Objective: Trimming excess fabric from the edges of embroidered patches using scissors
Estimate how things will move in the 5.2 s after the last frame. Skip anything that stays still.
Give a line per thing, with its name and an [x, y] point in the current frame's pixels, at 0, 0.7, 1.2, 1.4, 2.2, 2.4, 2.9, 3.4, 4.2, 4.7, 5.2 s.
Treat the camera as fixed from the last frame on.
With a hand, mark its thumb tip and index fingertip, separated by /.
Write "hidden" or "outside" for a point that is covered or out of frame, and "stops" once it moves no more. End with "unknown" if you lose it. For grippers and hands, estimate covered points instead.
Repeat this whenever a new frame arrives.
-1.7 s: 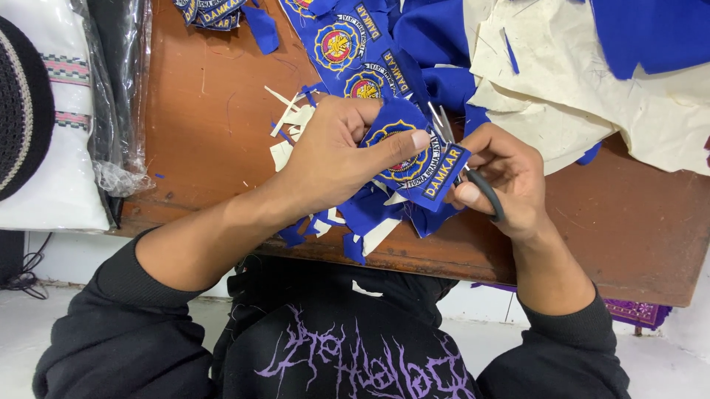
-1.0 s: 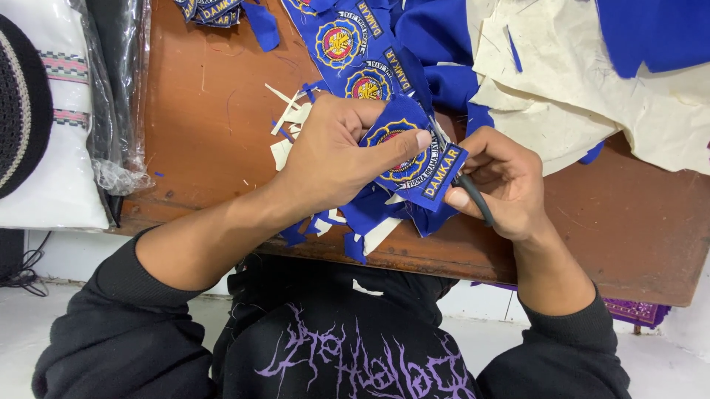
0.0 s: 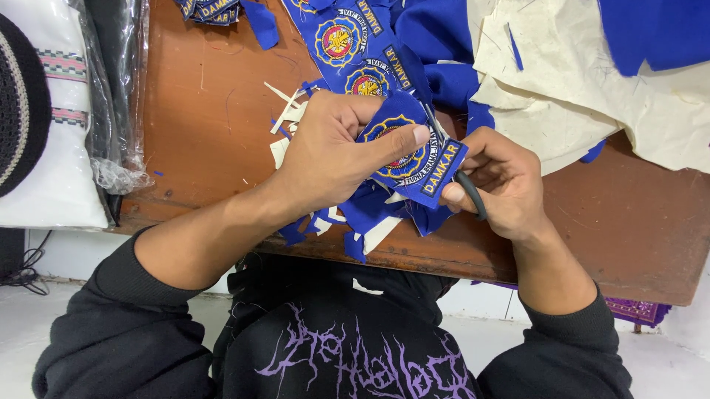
blue embroidered DAMKAR patch: [407, 151] [409, 155] [408, 154] [406, 152] [405, 154] [408, 154] [414, 204] [430, 134] [446, 91] [443, 89] [444, 100]
black-handled scissors: [456, 168] [460, 172] [456, 172] [454, 170] [449, 167] [462, 148] [463, 149] [502, 120] [530, 112] [503, 154] [485, 152]
left hand: [426, 129]/[388, 161] [427, 136]/[392, 164] [426, 135]/[400, 162] [425, 134]/[378, 161] [425, 132]/[384, 162] [426, 133]/[385, 159] [432, 193]/[401, 200] [436, 138]/[428, 134] [427, 127]/[405, 143] [427, 126]/[403, 139] [433, 140]/[418, 157]
right hand: [447, 190]/[452, 170] [448, 192]/[453, 167] [442, 194]/[450, 168] [441, 193]/[450, 169] [437, 191]/[446, 169] [450, 172]/[460, 149] [438, 183]/[455, 133] [462, 149]/[486, 112] [477, 131]/[525, 101] [465, 150]/[509, 129] [456, 153]/[498, 126]

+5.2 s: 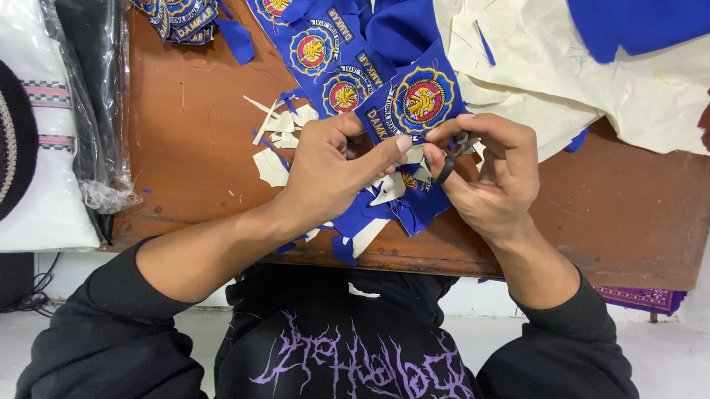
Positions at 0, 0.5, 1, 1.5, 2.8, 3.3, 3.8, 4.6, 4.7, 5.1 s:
blue embroidered DAMKAR patch: [413, 102] [414, 117] [407, 111] [367, 70] [380, 86] [385, 87] stops
black-handled scissors: [456, 150] [454, 157] [452, 163] [454, 127] [456, 118] [481, 105] [495, 91] [456, 119] [472, 126] [509, 109]
left hand: [405, 142]/[393, 159] [415, 154]/[414, 155] [403, 145]/[404, 150] [381, 107]/[377, 132] [389, 125]/[385, 151] [390, 130]/[387, 142] [392, 130]/[389, 135] [393, 128]/[388, 136] [394, 130]/[390, 136] [392, 127]/[384, 148]
right hand: [429, 153]/[465, 124] [429, 158]/[466, 127] [421, 151]/[451, 128] [458, 124]/[461, 111] [486, 114]/[478, 107] [466, 112]/[502, 91] [473, 110]/[494, 114] [473, 131]/[480, 131] [486, 124]/[493, 120] [503, 148]/[484, 81]

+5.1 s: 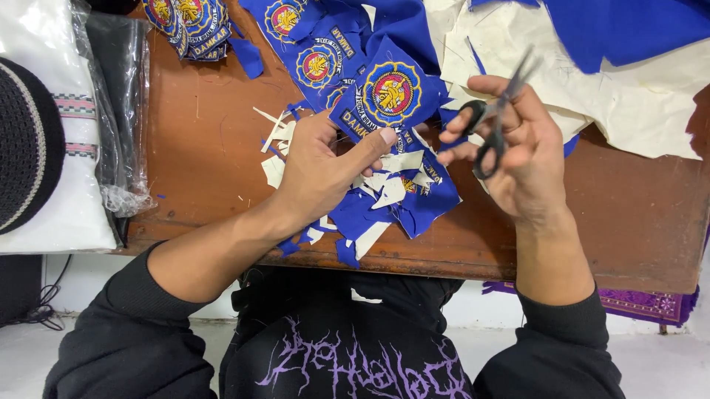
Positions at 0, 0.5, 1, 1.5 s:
blue embroidered DAMKAR patch: [386, 98] [385, 97] [386, 97] [409, 125]
black-handled scissors: [496, 113] [473, 99] [488, 111] [477, 169]
left hand: [389, 131]/[382, 150] [391, 132]/[383, 147] [390, 130]/[381, 147] [413, 150]/[416, 146]
right hand: [491, 148]/[474, 89] [478, 119]/[497, 114] [545, 122]/[537, 113] [438, 149]/[443, 139]

